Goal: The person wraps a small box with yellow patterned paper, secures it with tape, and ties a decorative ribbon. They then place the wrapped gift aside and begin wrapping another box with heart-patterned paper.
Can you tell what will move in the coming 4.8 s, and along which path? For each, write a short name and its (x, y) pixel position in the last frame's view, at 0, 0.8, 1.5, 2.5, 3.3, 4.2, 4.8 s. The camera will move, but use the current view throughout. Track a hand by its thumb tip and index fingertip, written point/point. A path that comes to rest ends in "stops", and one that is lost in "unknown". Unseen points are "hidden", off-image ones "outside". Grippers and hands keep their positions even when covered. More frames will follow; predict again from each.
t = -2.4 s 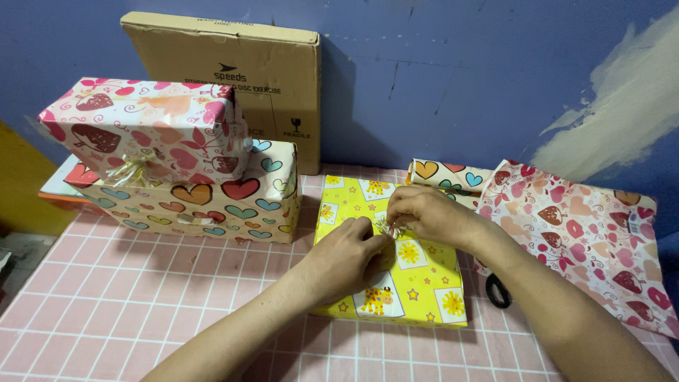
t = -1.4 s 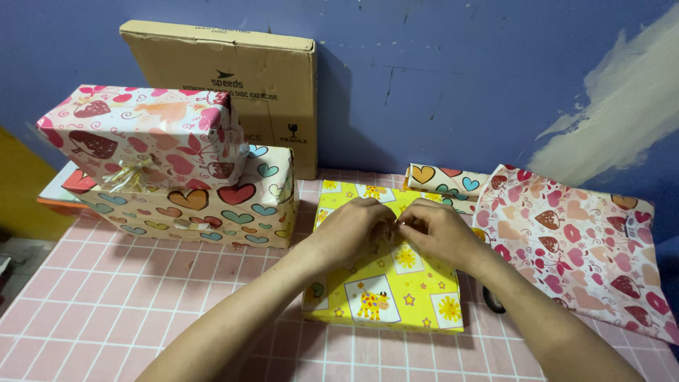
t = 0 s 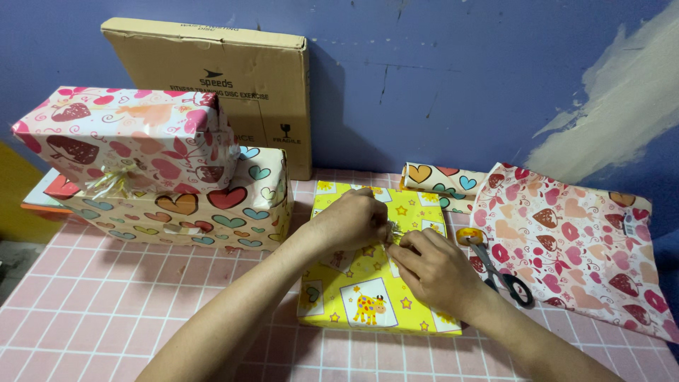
left hand: (386, 229)/(378, 225) (373, 249)/(370, 237) (370, 269)/(374, 254) (388, 230)/(380, 221) (390, 230)/(380, 226) (372, 264)/(366, 248) (369, 273)/(374, 255)

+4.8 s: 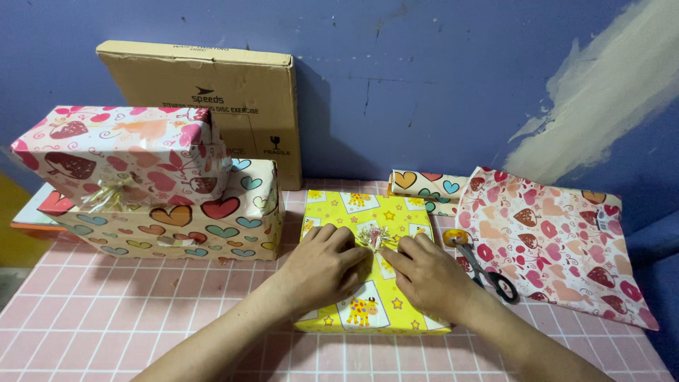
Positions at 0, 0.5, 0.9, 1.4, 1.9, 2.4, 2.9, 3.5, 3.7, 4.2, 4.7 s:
yellow giraffe-patterned gift box: (369, 261) (369, 261) (374, 261) (386, 241) (395, 226) (385, 253) (376, 276) stops
small frilly ribbon bow: (375, 237) (376, 234) (376, 234) (392, 227) (400, 228) (390, 230) (378, 248) stops
left hand: (361, 274)/(365, 257) (356, 275)/(363, 253) (327, 263)/(298, 227) (320, 261)/(309, 231) (322, 251)/(314, 230) (319, 267)/(309, 241) (317, 283)/(309, 251) (360, 296)/(366, 276) (366, 292)/(370, 270) (364, 272)/(357, 230) (364, 261)/(365, 232)
right hand: (397, 276)/(384, 249) (415, 274)/(405, 249) (427, 268)/(436, 246) (448, 269)/(456, 243) (450, 263)/(467, 238) (448, 279)/(449, 243) (436, 296)/(437, 260) (450, 249)/(449, 240) (442, 249)/(442, 241) (396, 255)/(396, 235) (395, 267)/(391, 256)

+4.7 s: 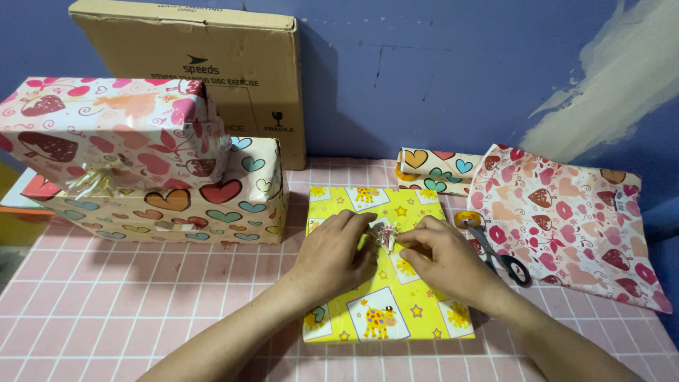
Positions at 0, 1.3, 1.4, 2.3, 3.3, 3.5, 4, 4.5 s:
left hand: (372, 250)/(373, 219) (381, 252)/(380, 223) (382, 254)/(382, 225) (377, 252)/(382, 229) (374, 253)/(379, 224) (368, 236)/(373, 217) (375, 253)/(375, 232) (349, 227)/(354, 209)
right hand: (404, 255)/(400, 243) (397, 251)/(396, 233) (396, 253)/(394, 232) (400, 246)/(394, 227) (401, 249)/(392, 232) (404, 254)/(397, 242) (410, 241)/(400, 228) (455, 215)/(447, 201)

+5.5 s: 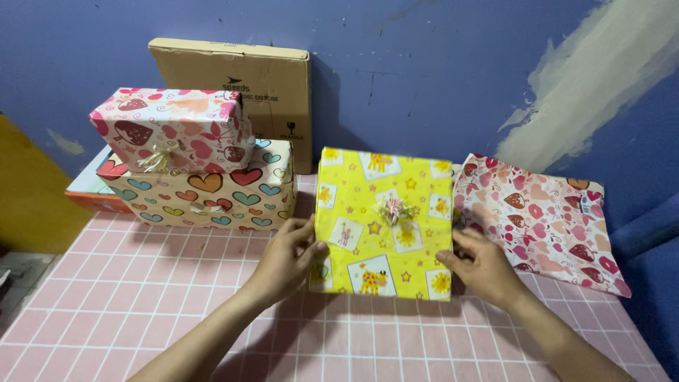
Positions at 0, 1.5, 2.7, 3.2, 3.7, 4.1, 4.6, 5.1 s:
yellow giraffe-patterned gift box: (382, 223) (403, 199) (397, 197) (397, 198) (375, 205) (356, 212) (358, 223) (351, 225)
small frilly ribbon bow: (395, 210) (406, 217) (403, 219) (404, 219) (411, 207) (386, 201) hidden hidden
left hand: (324, 246)/(321, 221) (377, 163)/(381, 115) (342, 168)/(348, 144) (325, 173)/(331, 128) (347, 188)/(345, 157) (370, 202)/(350, 161) (323, 224)/(335, 182) (312, 228)/(328, 218)
right hand: (441, 256)/(440, 231) (466, 180)/(489, 134) (468, 187)/(460, 154) (468, 184)/(460, 158) (440, 148)/(435, 130) (403, 174)/(389, 152) (345, 223)/(358, 203) (323, 232)/(335, 213)

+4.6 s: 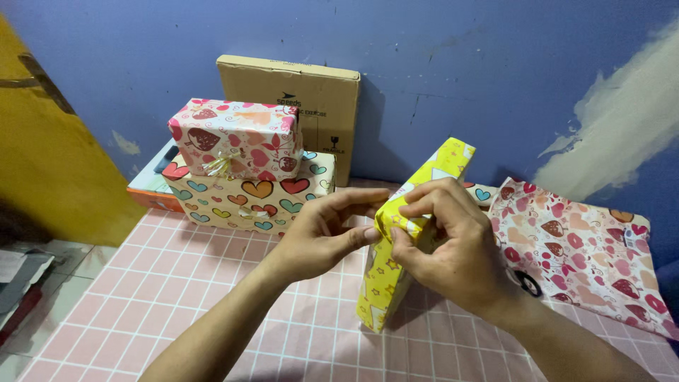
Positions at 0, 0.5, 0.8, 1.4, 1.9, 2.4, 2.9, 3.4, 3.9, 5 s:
yellow giraffe-patterned gift box: (412, 233) (406, 235) (405, 236) (406, 238) (403, 239) (395, 228) (392, 220) (428, 267) (425, 274) (278, 228)
small frilly ribbon bow: hidden hidden hidden hidden hidden hidden (414, 210) (437, 250) (433, 251) (273, 258)
left hand: (376, 232)/(386, 194) (362, 235)/(375, 227) (364, 240)/(378, 230) (364, 243)/(376, 217) (361, 251)/(371, 222) (395, 289)/(361, 211) (354, 208)/(346, 180) (384, 223)/(372, 217) (374, 253)/(364, 221) (204, 248)/(198, 205)
right hand: (397, 233)/(412, 214) (375, 240)/(388, 222) (380, 242)/(393, 226) (381, 239)/(391, 231) (387, 240)/(400, 233) (386, 231)/(390, 218) (488, 203)/(488, 187) (489, 272)/(486, 250) (485, 280)/(478, 262) (343, 268)/(361, 221)

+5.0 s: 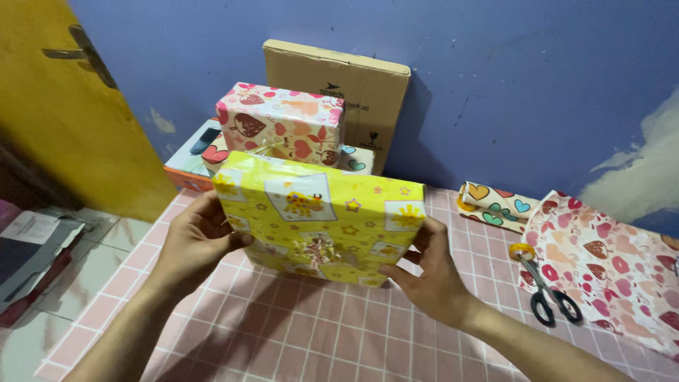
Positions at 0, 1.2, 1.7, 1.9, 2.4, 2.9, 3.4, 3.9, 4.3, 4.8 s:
yellow giraffe-patterned gift box: (318, 221) (207, 279) (214, 271) (211, 271) (210, 270) (185, 251) stops
small frilly ribbon bow: (316, 251) (197, 247) (202, 238) stops
left hand: (249, 235)/(245, 191) (137, 246)/(157, 228) (146, 237)/(161, 225) (146, 237)/(161, 226) (143, 237)/(159, 223) (277, 239)/(272, 193) (396, 290)/(395, 240) (415, 287)/(412, 240) (483, 281)/(479, 243) (521, 232)/(511, 231)
right hand: (383, 268)/(406, 223) (232, 304)/(250, 261) (235, 279)/(255, 258) (233, 280)/(247, 259) (235, 280)/(255, 255) (325, 276)/(352, 215) (424, 285)/(459, 232) (437, 291)/(467, 241) (501, 280)/(525, 241) (523, 275)/(524, 253)

